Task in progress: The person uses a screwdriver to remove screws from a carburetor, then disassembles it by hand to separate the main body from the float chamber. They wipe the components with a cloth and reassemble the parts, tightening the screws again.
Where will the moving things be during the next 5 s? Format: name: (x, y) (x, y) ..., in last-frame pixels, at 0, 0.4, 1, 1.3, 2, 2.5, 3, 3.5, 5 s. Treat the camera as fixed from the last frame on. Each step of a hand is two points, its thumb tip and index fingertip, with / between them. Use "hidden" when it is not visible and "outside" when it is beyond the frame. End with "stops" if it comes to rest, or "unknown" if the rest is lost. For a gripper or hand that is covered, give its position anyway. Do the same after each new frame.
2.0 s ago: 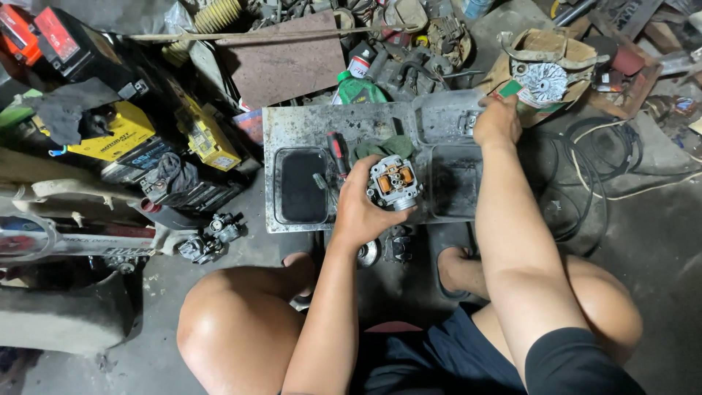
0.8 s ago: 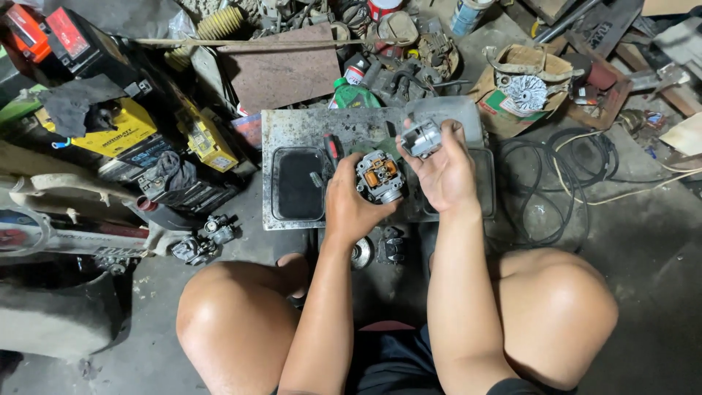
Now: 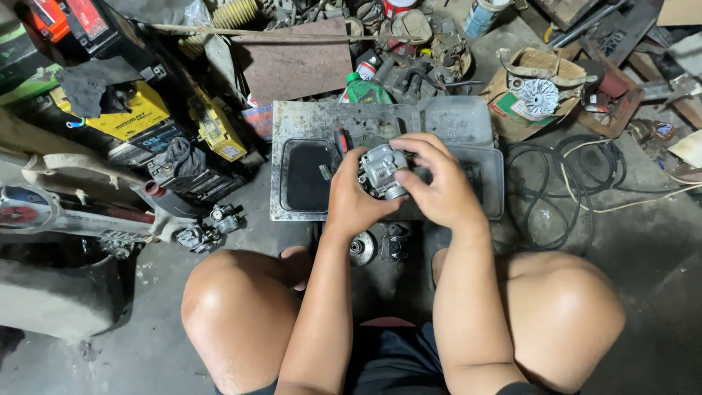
metal carburetor body: (383, 184) (391, 192) (378, 187) (384, 188) (388, 190) (365, 172) (338, 169) (333, 167) (340, 167)
silver float chamber bowl: (384, 167) (391, 174) (377, 168) (383, 170) (388, 172) (362, 153) (332, 149) (325, 149) (334, 149)
green cloth: (376, 140) (376, 140) (376, 140) (376, 140) (376, 140) (376, 140) (376, 140) (376, 140) (411, 124)
left hand: (400, 200)/(370, 150) (412, 211)/(386, 154) (398, 200)/(371, 147) (402, 204)/(379, 151) (406, 203)/(385, 152) (391, 180)/(352, 136) (364, 168)/(312, 135) (358, 166)/(305, 133) (365, 168)/(316, 134)
right hand: (392, 174)/(391, 144) (412, 173)/(411, 144) (484, 150)/(487, 146) (446, 177)/(450, 172) (457, 158)/(457, 156) (448, 158)/(445, 154) (452, 178)/(451, 176) (396, 174)/(400, 164) (420, 136)/(429, 127)

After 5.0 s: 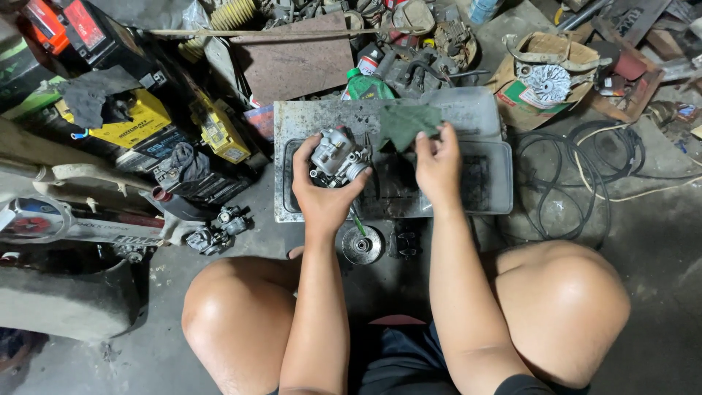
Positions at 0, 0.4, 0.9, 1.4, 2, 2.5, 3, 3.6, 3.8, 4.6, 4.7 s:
metal carburetor body: (339, 169) (342, 167) (350, 170) (363, 170) (384, 179) (382, 181) (378, 180) (392, 186) stops
silver float chamber bowl: (332, 150) (335, 150) (345, 151) (359, 152) (383, 160) (381, 161) (378, 161) (391, 168) (393, 168) (388, 164) (388, 164)
green cloth: (408, 123) (390, 140) (399, 142) stops
small metal screw: hidden hidden hidden hidden (431, 155) (400, 169) (394, 173) hidden hidden hidden hidden
left hand: (365, 169)/(314, 136) (367, 169)/(318, 135) (376, 171)/(328, 134) (389, 173)/(344, 135) (407, 187)/(373, 142) (408, 188)/(375, 145) (403, 184)/(372, 144) (414, 194)/(387, 151) (415, 195)/(387, 152) (412, 192)/(383, 149) (411, 191)/(382, 149)
right hand: (422, 132)/(432, 122) (399, 162)/(403, 154) (463, 174)/(461, 169) (456, 178)/(454, 177) (426, 161)/(425, 145) (407, 173)/(405, 164) (404, 177)/(396, 169) (456, 167)/(450, 163) (450, 182)/(451, 172) (465, 178)/(488, 169) (462, 176)/(486, 169)

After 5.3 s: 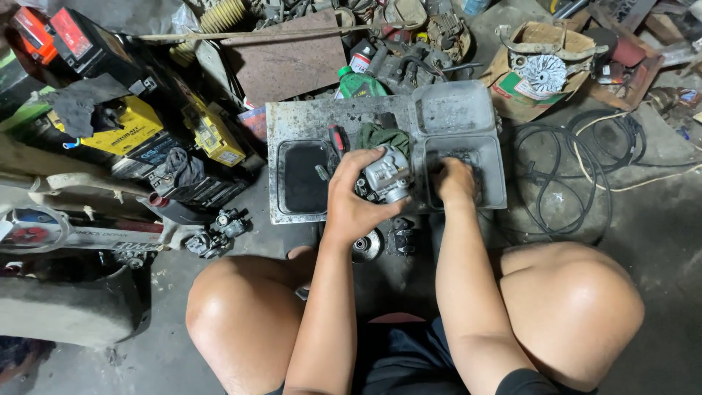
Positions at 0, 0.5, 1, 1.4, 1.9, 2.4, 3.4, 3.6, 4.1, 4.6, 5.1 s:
metal carburetor body: (387, 188) (395, 192) (401, 196) (405, 201) (407, 202) (406, 199) (348, 180) (344, 182) (335, 181) (325, 179) (344, 177)
silver float chamber bowl: (386, 170) (398, 174) (401, 184) (407, 190) (408, 190) (410, 182) (343, 161) (340, 164) (330, 163) (319, 162) (339, 159)
red and black screwdriver: (337, 140) (337, 140) (337, 140) (337, 140) (337, 140) (337, 140) (337, 140) (337, 140) (337, 140) (323, 130) (410, 86)
small metal screw: hidden (446, 136) (396, 172) (397, 171) (403, 172) hidden hidden hidden hidden hidden hidden
left hand: (408, 198)/(381, 154) (411, 208)/(366, 125) (415, 214)/(389, 133) (413, 221)/(398, 142) (412, 222)/(403, 143) (410, 219)/(396, 138) (373, 184)/(334, 142) (369, 188)/(331, 148) (361, 186)/(320, 147) (353, 181)/(307, 146) (370, 180)/(326, 140)
right hand: (437, 173)/(437, 165) (443, 139)/(437, 128) (404, 177)/(398, 165) (406, 173)/(398, 163) (412, 176)/(407, 169) (436, 148)/(429, 140) (369, 184)/(370, 168) (359, 182)/(361, 168) (342, 176)/(347, 163) (339, 164)/(345, 154) (402, 130)/(395, 104)

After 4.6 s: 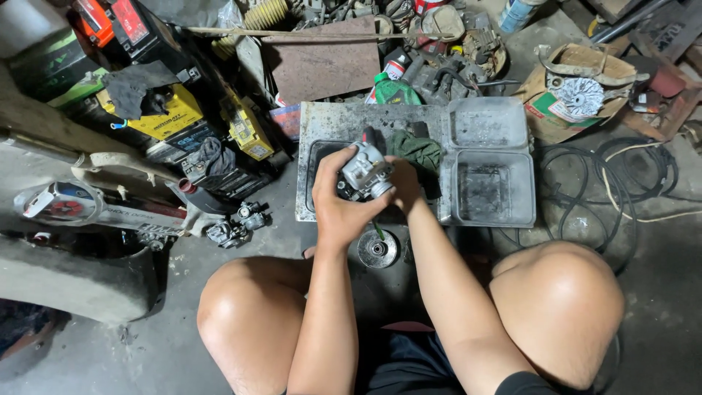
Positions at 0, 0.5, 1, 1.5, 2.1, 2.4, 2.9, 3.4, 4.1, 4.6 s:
metal carburetor body: (367, 183) (387, 183) (435, 180) (454, 186) (454, 182) (451, 179) (445, 177) (441, 184) (438, 187) (439, 190)
silver float chamber bowl: (363, 166) (384, 165) (433, 159) (455, 168) (454, 166) (452, 164) (446, 162) (444, 168) (440, 171) (443, 176)
red and black screwdriver: (366, 135) (501, 105) (616, 110) outside outside outside (695, 121) (573, 134) (536, 167) (536, 179)
left hand: (394, 188)/(355, 149) (411, 189)/(375, 145) (453, 190)/(426, 135) (465, 200)/(456, 146) (469, 196)/(458, 146) (469, 192)/(456, 144) (459, 193)/(450, 142) (456, 198)/(446, 151) (445, 200)/(444, 154) (438, 206)/(449, 158)
right hand: (366, 168)/(373, 160) (442, 141)/(437, 115) (513, 116)/(493, 87) (639, 146)/(569, 132) (573, 157)/(529, 148) (553, 152)/(513, 147) (485, 168)/(494, 140) (508, 169)/(600, 120) (567, 179)/(540, 149) (566, 190)/(524, 168)

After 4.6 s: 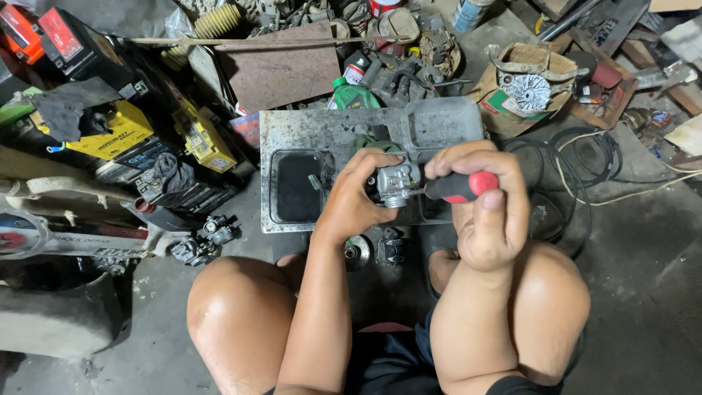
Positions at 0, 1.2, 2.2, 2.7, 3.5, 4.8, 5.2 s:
metal carburetor body: (393, 194) (395, 198) (397, 197) (392, 195) (402, 202) (405, 206) (413, 210)
silver float chamber bowl: (396, 180) (398, 184) (400, 182) (393, 180) (404, 186) (409, 190) (418, 195)
red and black screwdriver: (455, 188) (457, 192) (466, 177) (464, 166) (490, 164) (480, 166) (481, 171)
left hand: (394, 209)/(399, 161) (400, 212)/(402, 169) (400, 209)/(404, 164) (397, 208)/(398, 160) (403, 216)/(402, 155) (402, 224)/(408, 161) (410, 231)/(420, 166)
right hand: (495, 192)/(459, 171) (476, 204)/(457, 173) (480, 184)/(470, 149) (423, 180)/(424, 164) (441, 165)/(445, 154) (425, 176)/(447, 153) (514, 195)/(534, 129)

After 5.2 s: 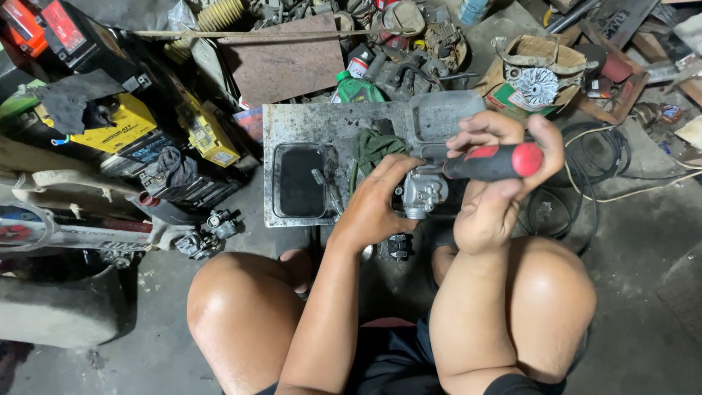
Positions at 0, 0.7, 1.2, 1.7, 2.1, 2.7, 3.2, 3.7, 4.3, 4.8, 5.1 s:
red and black screwdriver: (488, 163) (480, 175) (482, 171) (467, 180) (465, 182) (471, 181) (478, 181) (468, 179) (472, 177) (482, 171) (484, 167)
right hand: (522, 188)/(544, 121) (515, 188)/(501, 157) (522, 174)/(503, 157) (512, 186)/(477, 173) (513, 202)/(465, 166) (483, 196)/(488, 168) (472, 186)/(489, 166) (466, 194)/(487, 168) (490, 189)/(476, 161) (493, 177)/(488, 162) (502, 166)/(495, 145)

